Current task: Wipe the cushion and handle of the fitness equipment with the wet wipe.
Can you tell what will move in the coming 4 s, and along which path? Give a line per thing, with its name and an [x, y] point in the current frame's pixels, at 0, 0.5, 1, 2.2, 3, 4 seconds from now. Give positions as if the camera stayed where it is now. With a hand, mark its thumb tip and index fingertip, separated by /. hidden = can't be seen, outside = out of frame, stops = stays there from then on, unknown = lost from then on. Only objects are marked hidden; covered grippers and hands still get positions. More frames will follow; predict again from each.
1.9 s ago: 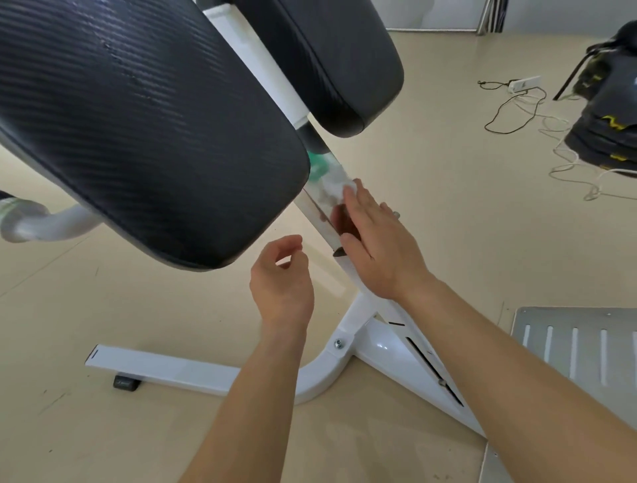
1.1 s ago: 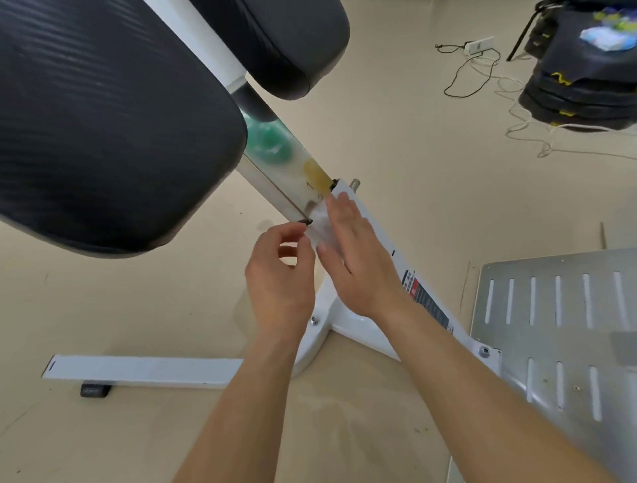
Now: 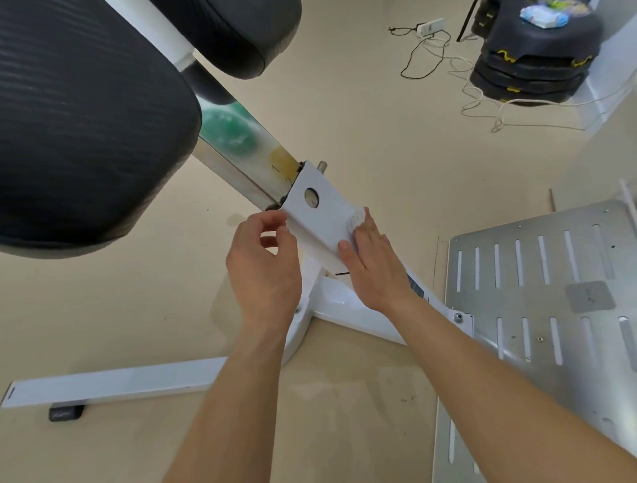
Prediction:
left hand: [278, 226]/[285, 213] [295, 230]/[304, 218] [295, 235]/[307, 224] [335, 246]/[347, 238] [396, 320]/[401, 318] [338, 285]/[343, 278]
right hand: [341, 238]/[353, 219] [330, 266]/[342, 229] [340, 288]/[362, 244] [340, 271]/[367, 225] [413, 337]/[439, 307] [357, 321]/[382, 266]

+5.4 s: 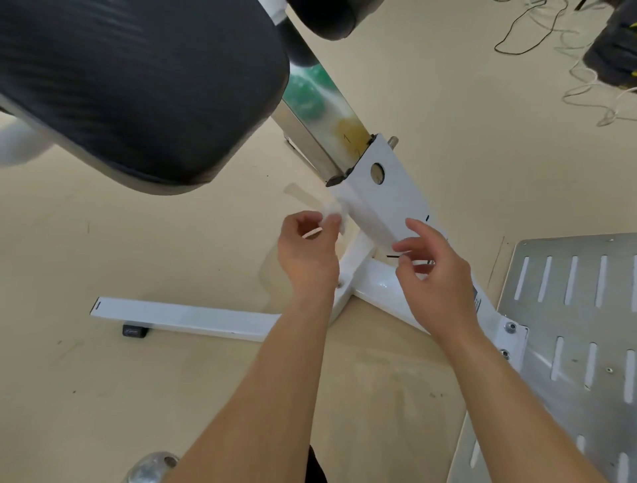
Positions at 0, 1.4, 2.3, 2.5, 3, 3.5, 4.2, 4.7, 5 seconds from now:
white wet wipe: [333, 216] [386, 245] [402, 261] [401, 262] [418, 278] [423, 290] [416, 289] [434, 302] [440, 307]
left hand: [333, 216]/[322, 218] [377, 233]/[377, 239] [391, 253]/[390, 257] [391, 253]/[390, 260] [409, 270]/[406, 275] [418, 279]/[414, 286] [411, 286]/[403, 281] [424, 293]/[420, 293] [430, 300]/[423, 301]
right hand: [405, 259]/[403, 221] [423, 279]/[416, 256] [464, 267]/[452, 254] [463, 267]/[452, 253] [471, 275]/[466, 253] [466, 295]/[460, 276] [428, 289]/[429, 288] [446, 301]/[453, 306] [453, 303]/[461, 307]

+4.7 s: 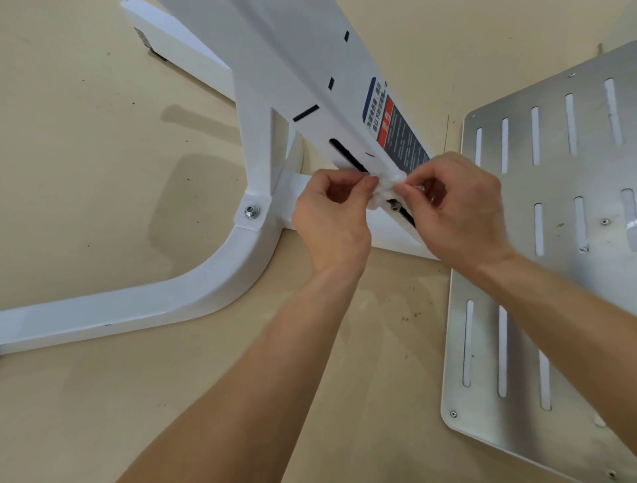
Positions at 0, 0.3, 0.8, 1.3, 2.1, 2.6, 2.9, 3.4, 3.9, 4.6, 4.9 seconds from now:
white wet wipe: [385, 189] [395, 196] [394, 226] [401, 217] [407, 226] [426, 243] [437, 256] [388, 266] [346, 259] [329, 218] [322, 220]
left hand: [368, 179]/[362, 180] [379, 191]/[370, 193] [379, 225]/[371, 229] [387, 211]/[381, 211] [390, 211]/[383, 216] [412, 231]/[404, 236] [423, 244]/[415, 248] [378, 264]/[380, 260] [339, 256]/[334, 255] [310, 214]/[309, 217] [306, 216]/[313, 210]
right hand: [402, 184]/[412, 188] [411, 185]/[423, 188] [404, 229]/[414, 232] [406, 206]/[427, 209] [422, 215]/[429, 216] [438, 237]/[449, 235] [452, 251]/[458, 247] [399, 265]/[388, 247] [340, 260]/[346, 259] [350, 252]/[349, 214] [331, 254]/[327, 209]

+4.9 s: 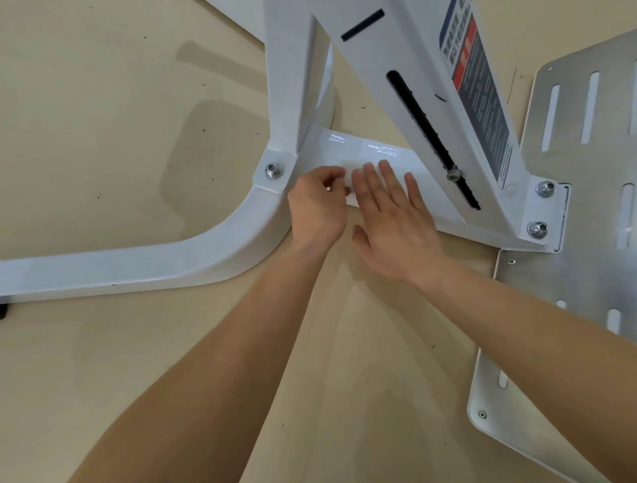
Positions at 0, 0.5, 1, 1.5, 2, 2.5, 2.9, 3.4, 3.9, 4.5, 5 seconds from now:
white wet wipe: [353, 186] [324, 161] [355, 192] [392, 190] [319, 172] [337, 193] [334, 196] [325, 184] [355, 192] [389, 208] [389, 214]
left hand: [335, 181]/[343, 174] [288, 176]/[306, 164] [304, 182]/[318, 171] [331, 214]/[344, 209] [308, 216]/[317, 202] [337, 198]/[333, 204] [327, 199]/[322, 200] [332, 190]/[335, 186] [362, 199]/[366, 205] [377, 203]/[385, 214] [380, 206]/[370, 211]
right hand: [360, 227]/[361, 174] [321, 190]/[340, 136] [349, 242]/[373, 180] [377, 246]/[400, 185] [337, 220]/[328, 159] [371, 210]/[346, 179] [374, 227]/[354, 199] [362, 209]/[328, 173] [394, 228]/[370, 186] [414, 257]/[404, 212] [394, 212]/[382, 227]

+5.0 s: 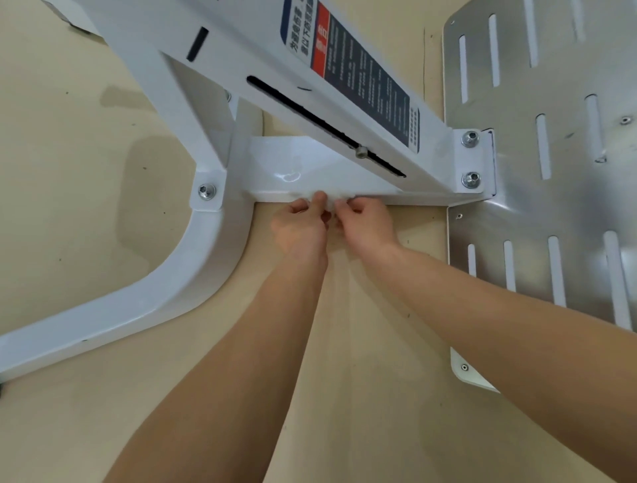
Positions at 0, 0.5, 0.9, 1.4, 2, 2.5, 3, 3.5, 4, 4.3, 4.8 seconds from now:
white wet wipe: [332, 202] [325, 206] [321, 206] [378, 206] [375, 206] [391, 206] [385, 208] [289, 207] [377, 203] [417, 206] [459, 136]
left hand: [323, 197]/[315, 204] [318, 200]/[315, 203] [312, 203]/[303, 204] [370, 205]/[361, 207] [364, 202]/[356, 203] [378, 200]/[370, 203] [371, 203]/[363, 205] [279, 203]/[272, 204] [359, 199]/[355, 201] [400, 209]/[396, 213] [398, 198]/[405, 190]
right hand: [336, 199]/[328, 216] [331, 202]/[322, 210] [329, 202]/[321, 208] [394, 205]/[383, 207] [386, 202]/[374, 204] [406, 202]/[394, 205] [395, 204]/[386, 208] [306, 206]/[302, 206] [372, 207]/[366, 207] [409, 215]/[406, 219] [458, 155]/[452, 147]

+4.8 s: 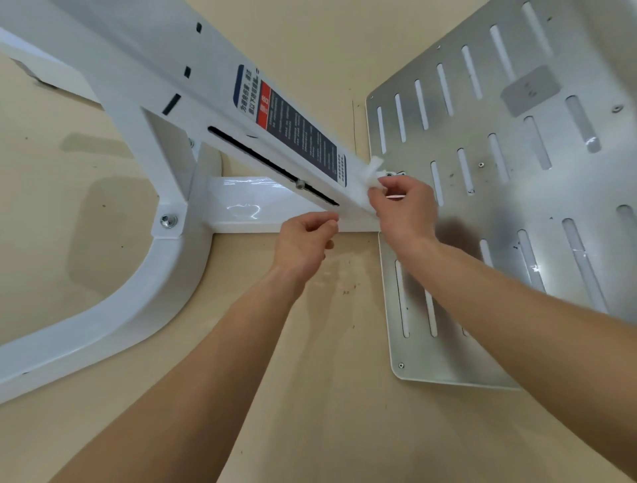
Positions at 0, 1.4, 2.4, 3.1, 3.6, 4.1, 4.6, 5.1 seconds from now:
white wet wipe: [373, 174] [341, 241] [357, 225] [329, 225] [389, 229] [391, 230] [368, 228] [410, 178]
left hand: [332, 221]/[339, 215] [336, 238]/[335, 224] [351, 222]/[351, 229] [327, 230]/[319, 231] [382, 230]/[382, 231] [383, 231]/[384, 232] [361, 239]/[363, 237] [386, 214]/[389, 212]
right hand: [374, 188]/[369, 182] [352, 242]/[347, 233] [364, 228]/[358, 218] [343, 263]/[331, 225] [400, 261]/[391, 237] [399, 253]/[394, 235] [375, 232]/[357, 232] [407, 180]/[400, 173]

